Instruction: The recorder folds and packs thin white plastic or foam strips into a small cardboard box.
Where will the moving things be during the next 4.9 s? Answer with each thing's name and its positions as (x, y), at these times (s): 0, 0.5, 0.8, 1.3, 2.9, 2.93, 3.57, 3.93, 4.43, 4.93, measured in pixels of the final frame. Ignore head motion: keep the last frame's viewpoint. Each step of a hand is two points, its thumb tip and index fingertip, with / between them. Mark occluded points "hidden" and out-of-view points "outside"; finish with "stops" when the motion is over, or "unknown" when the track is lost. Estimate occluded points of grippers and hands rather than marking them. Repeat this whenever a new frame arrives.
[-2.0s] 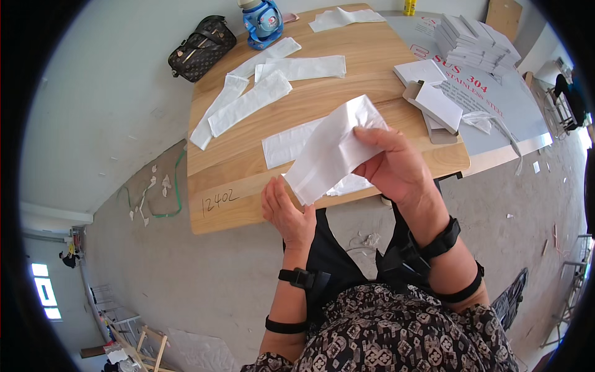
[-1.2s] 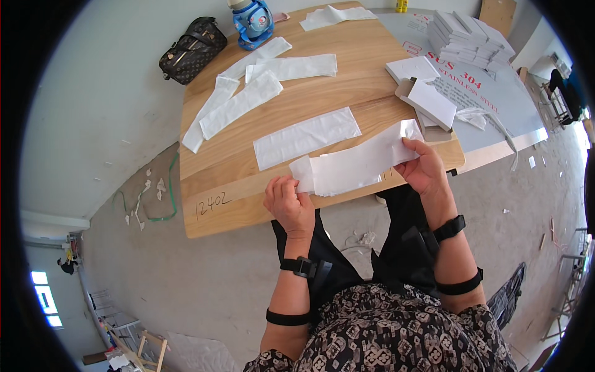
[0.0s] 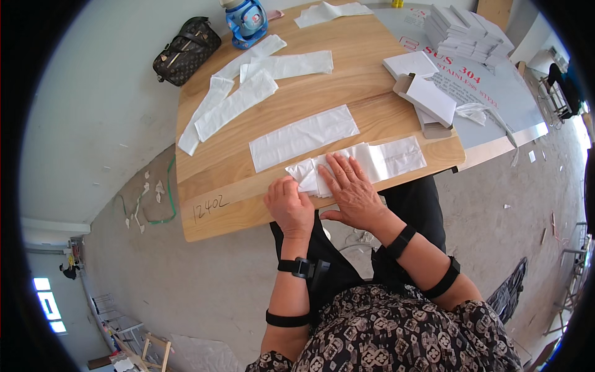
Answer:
thin white plastic strip: (304, 136) (304, 136) (304, 136) (304, 136) (304, 136) (304, 136) (290, 146) stops
thin white plastic strip: (303, 175) (289, 178) (306, 171) (332, 171) (336, 171) (336, 171) hidden hidden hidden hidden
left hand: (298, 191)/(298, 184) (284, 182)/(278, 176) (310, 176)/(304, 172) (315, 200)/(315, 186) (325, 171)/(312, 153) (327, 164)/(316, 148) (325, 138)/(322, 142) (335, 142)/(330, 143) stops
right hand: (322, 215)/(325, 166) (329, 219)/(313, 173) (324, 201)/(325, 168) (360, 162)/(364, 165) (343, 203)/(345, 160) (343, 204)/(345, 160) (339, 142)/(334, 147) stops

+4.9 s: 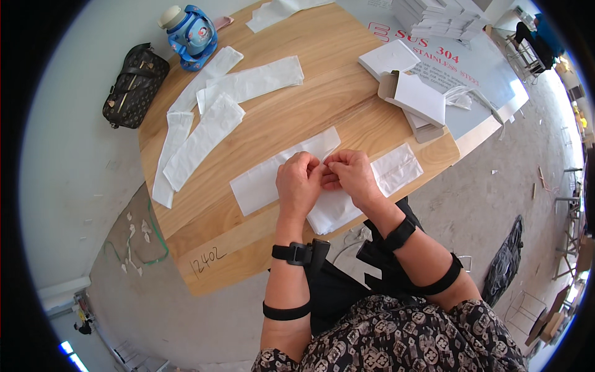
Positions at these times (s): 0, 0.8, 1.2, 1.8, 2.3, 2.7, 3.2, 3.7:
thin white plastic strip: (273, 175) (275, 172) (300, 159) (289, 165) (298, 199) (312, 217) (317, 214) (315, 219)
left hand: (320, 166)/(316, 168) (315, 162)/(312, 165) (291, 157)/(291, 159) (249, 194)/(243, 198) (245, 230)/(225, 220) (260, 252)/(242, 233) (274, 257)/(258, 239) (276, 254)/(260, 239)
right hand: (328, 163)/(324, 166) (331, 155)/(333, 165) (331, 146)/(335, 153) (335, 151)/(340, 159) (366, 186)/(369, 191) (375, 197)/(376, 202) (371, 188)/(377, 191) (356, 235)/(346, 213)

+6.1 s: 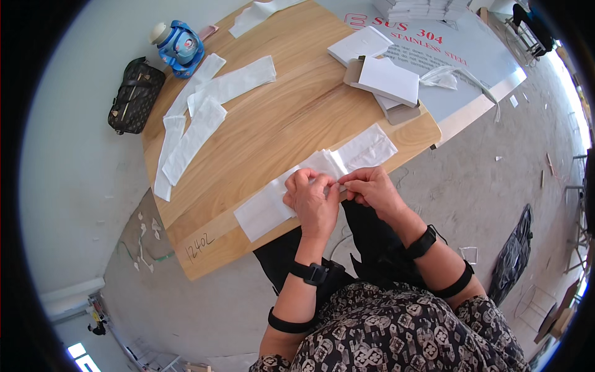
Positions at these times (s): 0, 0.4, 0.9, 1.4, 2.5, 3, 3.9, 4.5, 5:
thin white plastic strip: (365, 152) (365, 152) (365, 152) (365, 152) (365, 152) (365, 152) (357, 160) (339, 164) (316, 173)
thin white plastic strip: (325, 167) (327, 168) (308, 177) (274, 200) (273, 200) (273, 201) (244, 206) stops
left hand: (335, 188)/(332, 186) (333, 189)/(327, 185) (286, 193)/(284, 192) (233, 228)/(225, 234) (248, 226)/(244, 230) (244, 224)/(236, 222) unknown
right hand: (347, 184)/(341, 184) (348, 187)/(340, 184) (344, 189)/(338, 185) (345, 183)/(345, 181) (342, 171)/(346, 174) (344, 172)/(349, 173) (389, 154)/(392, 144) (353, 158)/(347, 151) (317, 207)/(314, 189)

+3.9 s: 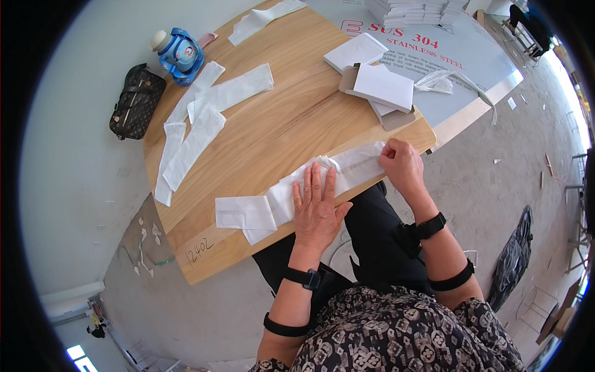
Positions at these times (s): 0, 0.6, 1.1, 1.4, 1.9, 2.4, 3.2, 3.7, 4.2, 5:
thin white plastic strip: (353, 166) (335, 170) (312, 179) (314, 182) (308, 187) (304, 188) (298, 193) hidden hidden hidden
thin white plastic strip: (258, 234) (258, 234) (258, 234) (258, 234) (258, 234) (258, 234) (258, 234) (258, 234) (258, 234) (266, 200)
thin white plastic strip: (265, 209) (265, 209) (265, 209) (265, 209) (265, 209) (265, 209) (252, 213) (279, 201) (323, 177) (356, 154)
right hand: (385, 160)/(388, 149) (348, 164)/(343, 157) (313, 212)/(310, 195) (327, 231)/(318, 212) (326, 214)/(323, 173) (319, 220)/(316, 171) (328, 225)/(306, 184) (297, 191)/(289, 190) (357, 150)/(352, 144) (300, 234)/(286, 190)

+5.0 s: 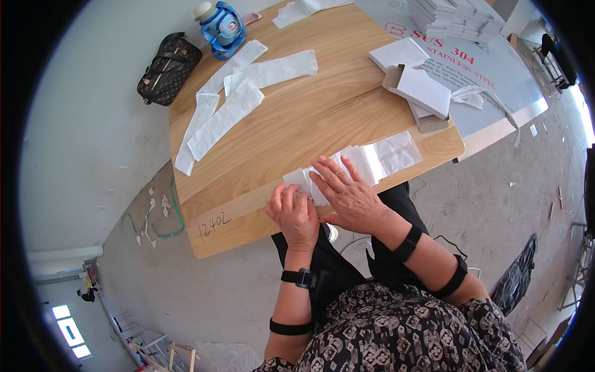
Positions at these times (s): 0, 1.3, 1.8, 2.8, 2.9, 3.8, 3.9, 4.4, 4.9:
thin white plastic strip: (297, 180) (329, 176) (327, 176) (337, 163) (337, 163) hidden hidden hidden hidden
thin white plastic strip: (374, 160) (374, 160) (374, 160) (374, 160) (374, 160) (362, 160) (369, 161) (361, 160) (352, 164)
left hand: (307, 200)/(307, 198) (326, 207)/(319, 194) (319, 199)/(294, 184) (356, 212)/(336, 176) (357, 212)/(337, 176) (341, 170)/(350, 173) (337, 168)/(350, 170) (333, 165)/(348, 169) (324, 171)/(321, 179)
right hand: (323, 220)/(317, 174) (353, 171)/(359, 176) (356, 168)/(360, 173) (360, 167)/(364, 168) (365, 165)/(370, 163) (362, 178)/(366, 158) (375, 165)/(379, 149) (355, 185)/(357, 169) (343, 210)/(342, 184)

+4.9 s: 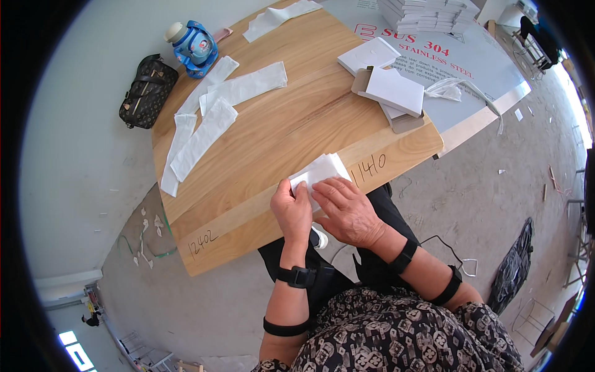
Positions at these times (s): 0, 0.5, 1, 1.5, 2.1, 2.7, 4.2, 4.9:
stack of folded white strips: (314, 180) (314, 180) (314, 180) (314, 180) (314, 180) (314, 180) (315, 179) (306, 195)
left hand: (301, 182)/(299, 190) (299, 186)/(296, 187) (300, 183)/(297, 185) (300, 182)/(296, 184) (299, 186)/(294, 186) (298, 183)/(295, 184) (299, 199)/(275, 198) (288, 208)/(275, 194)
right hand: (322, 219)/(318, 194) (342, 193)/(349, 179) (351, 180)/(357, 178) (324, 170)/(327, 167) (325, 184)/(346, 175) (341, 167)/(340, 148) (342, 178)/(352, 151) (324, 193)/(316, 175)

